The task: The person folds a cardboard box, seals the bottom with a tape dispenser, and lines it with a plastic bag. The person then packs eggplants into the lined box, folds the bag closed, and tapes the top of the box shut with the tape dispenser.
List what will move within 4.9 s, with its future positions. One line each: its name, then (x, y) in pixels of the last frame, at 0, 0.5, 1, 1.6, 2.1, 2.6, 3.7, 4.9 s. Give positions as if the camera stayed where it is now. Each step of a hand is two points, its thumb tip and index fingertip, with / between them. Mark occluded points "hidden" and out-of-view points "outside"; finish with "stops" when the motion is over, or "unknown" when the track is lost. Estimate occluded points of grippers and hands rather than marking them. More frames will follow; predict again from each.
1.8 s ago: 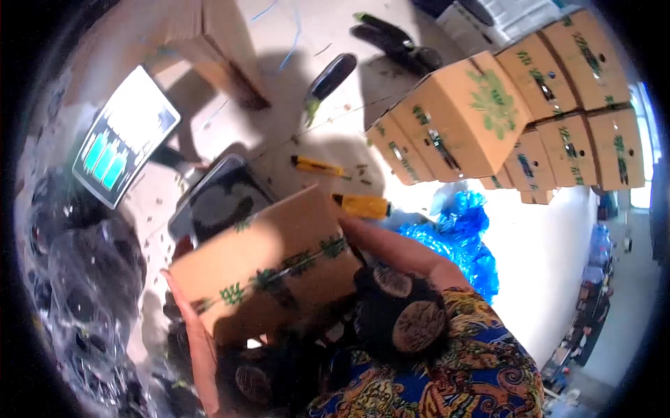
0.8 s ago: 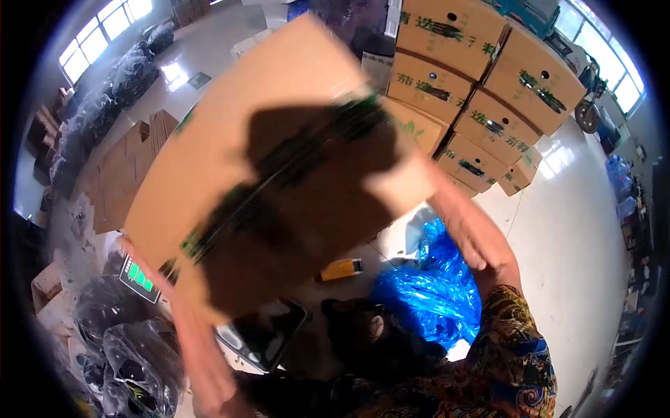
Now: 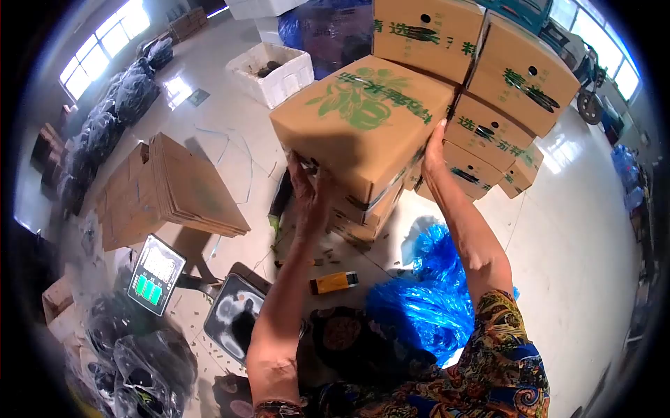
sealed cardboard box with green print: (364, 125) (364, 127) (354, 138) stops
foldable cardboard box with green print: (201, 186) (201, 186) (196, 188) (199, 192) (206, 296) (246, 338) (256, 355) (251, 348)
left hand: (324, 165)/(296, 150) (344, 182)/(306, 159) (187, 218)/(173, 210) (183, 210)/(175, 210) (105, 331)/(103, 324) (136, 345)/(135, 343) (196, 404)/(185, 409) (188, 370)/(177, 348)
right hand: (443, 117)/(422, 114) (439, 125)/(419, 123) (407, 304)/(407, 303) (403, 318)/(403, 311) (282, 279)/(256, 233) (262, 373)/(257, 361) (198, 356)/(206, 350) (232, 381)/(198, 374)

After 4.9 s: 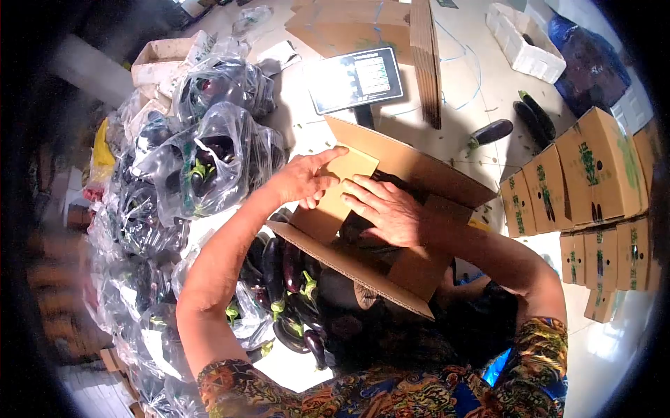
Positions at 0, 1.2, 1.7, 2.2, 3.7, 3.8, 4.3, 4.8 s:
yellow tape dispenser: hidden hidden hidden hidden (491, 165) (448, 179) (422, 182) (430, 183)
left hand: (335, 182)/(342, 151) (299, 154)/(313, 153) (336, 159)/(336, 158) (332, 161)/(329, 160) (329, 161)/(329, 163) (327, 163)/(326, 165) (324, 172)/(325, 166) (342, 186)/(366, 198)
right hand: (367, 233)/(346, 196) (393, 239)/(399, 181) (404, 237)/(394, 192) (431, 194)/(442, 162) (490, 217)/(494, 154) (452, 224)/(455, 163) (412, 225)/(413, 170) (415, 229)/(413, 171)

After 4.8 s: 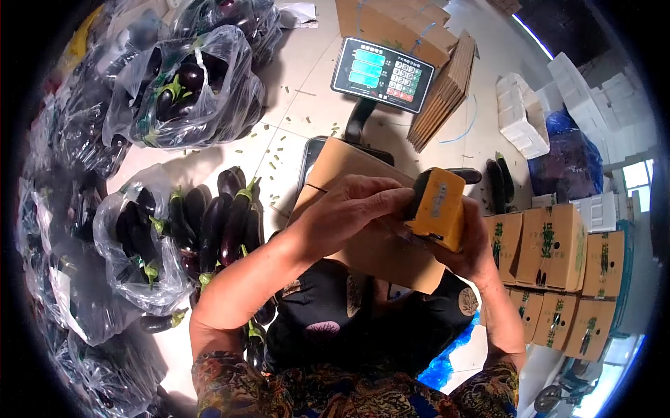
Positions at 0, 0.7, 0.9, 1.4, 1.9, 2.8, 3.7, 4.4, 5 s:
foldable cardboard box with green print: (361, 219) (361, 219) (361, 219) (361, 219) (361, 219) (361, 219) (350, 218) (376, 217) (418, 228)
yellow tape dispenser: (437, 209) (438, 208) (441, 209) (422, 200) (401, 202) (392, 200) (395, 202) (428, 222) (462, 254)
left hand: (405, 188)/(414, 208) (394, 191)/(402, 205) (397, 195)/(397, 207) (383, 183)/(381, 196) (240, 149)/(236, 159) (241, 162)/(240, 177) (314, 159)/(322, 156) (362, 155)/(347, 131) (368, 153)/(351, 130)
right hand: (424, 249)/(446, 197) (427, 245)/(444, 197) (427, 245)/(446, 197) (420, 243)/(439, 189) (411, 240)/(426, 192) (403, 226)/(416, 187) (400, 230)/(408, 187) (446, 250)/(456, 217) (467, 277)/(476, 249)

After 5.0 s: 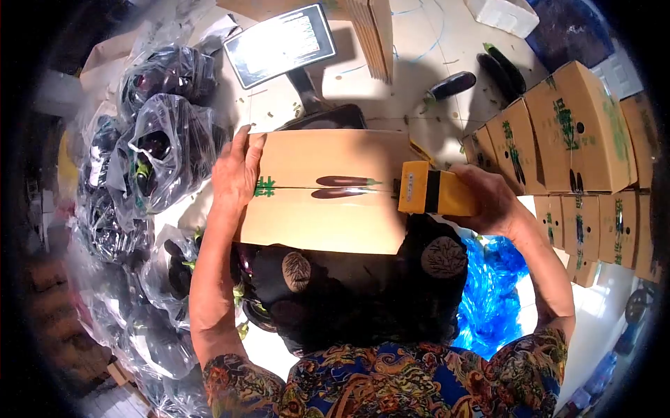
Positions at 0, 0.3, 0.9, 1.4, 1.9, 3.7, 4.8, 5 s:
foldable cardboard box with green print: (327, 191) (331, 187) (333, 187) (340, 178) (312, 179) (338, 199) (325, 191) (325, 191)
yellow tape dispenser: (434, 189) (446, 199) (424, 197) (440, 203) (461, 194) stops
blue plastic bag: (488, 293) (488, 293) (488, 293) (488, 293) (488, 293) (488, 293) (473, 276) (488, 256)
left hand: (261, 140)/(246, 126) (261, 138)/(247, 126) (261, 137)/(248, 128) (260, 135)/(247, 123) (222, 139)/(216, 138) (277, 199)/(284, 199) (230, 211)/(231, 202) (318, 253)/(318, 234)
right hand: (453, 215)/(451, 176) (456, 212)/(458, 182) (443, 215)/(441, 190) (428, 184)/(433, 168) (380, 149)/(374, 146) (402, 179)/(400, 169) (498, 294)/(498, 293) (506, 285)/(504, 281)

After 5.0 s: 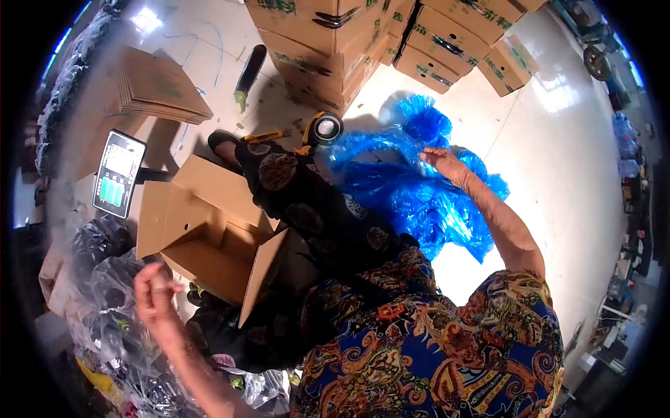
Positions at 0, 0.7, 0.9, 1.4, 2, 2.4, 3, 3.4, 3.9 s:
blue plastic bag: (379, 152) (298, 118) (314, 112) (239, 211) (224, 223) (247, 197) (248, 214) (209, 195) (188, 183)
thin blue plastic piece: hidden hidden (168, 84) (112, 200) (179, 98) (212, 89) (285, 123) (440, 148) (405, 232)
left hand: (157, 277)/(158, 266) (314, 161)/(313, 140) (417, 229)/(411, 230) (289, 233)/(257, 198) (185, 289)/(184, 273) (201, 267)/(199, 248) (207, 278)/(208, 270) (189, 253)/(190, 245) (188, 255)/(190, 222)
right hand: (421, 156)/(420, 154) (411, 62)/(356, 48) (531, 15)/outside (249, 246)/(213, 210) (275, 124)/(276, 119) (259, 118)/(253, 105) (344, 143)/(353, 140) (479, 182)/(480, 170) (194, 165)/(203, 152)

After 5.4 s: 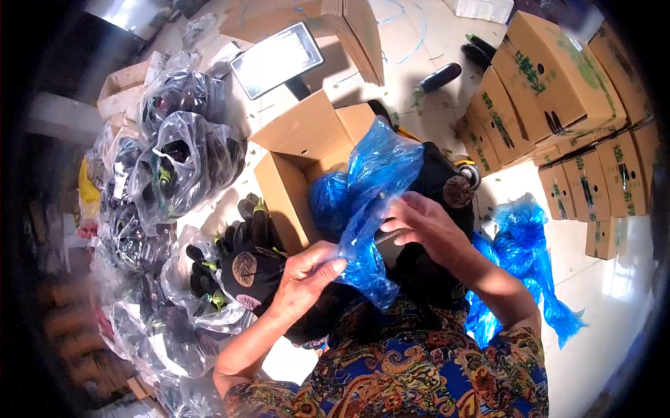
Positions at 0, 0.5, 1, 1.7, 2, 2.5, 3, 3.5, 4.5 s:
blue plastic bag: (364, 204) (328, 238) (311, 198) (316, 196) (326, 202) (303, 167) (285, 168) (314, 232) (356, 210)
left hand: (342, 263)/(348, 258) (266, 257)/(269, 248) (244, 226)/(253, 215) (298, 180)/(291, 151) (300, 171)/(301, 174) (240, 136)/(243, 142) (227, 120)/(232, 125) (214, 174)/(216, 176) (228, 145)/(237, 142)
right hand: (392, 208)/(388, 214) (387, 227)/(396, 204) (378, 156)/(370, 150) (348, 165)/(348, 158) (381, 166)/(372, 153) (371, 168)/(343, 139) (330, 198)/(325, 194) (381, 317)/(354, 319) (424, 259)/(424, 252)

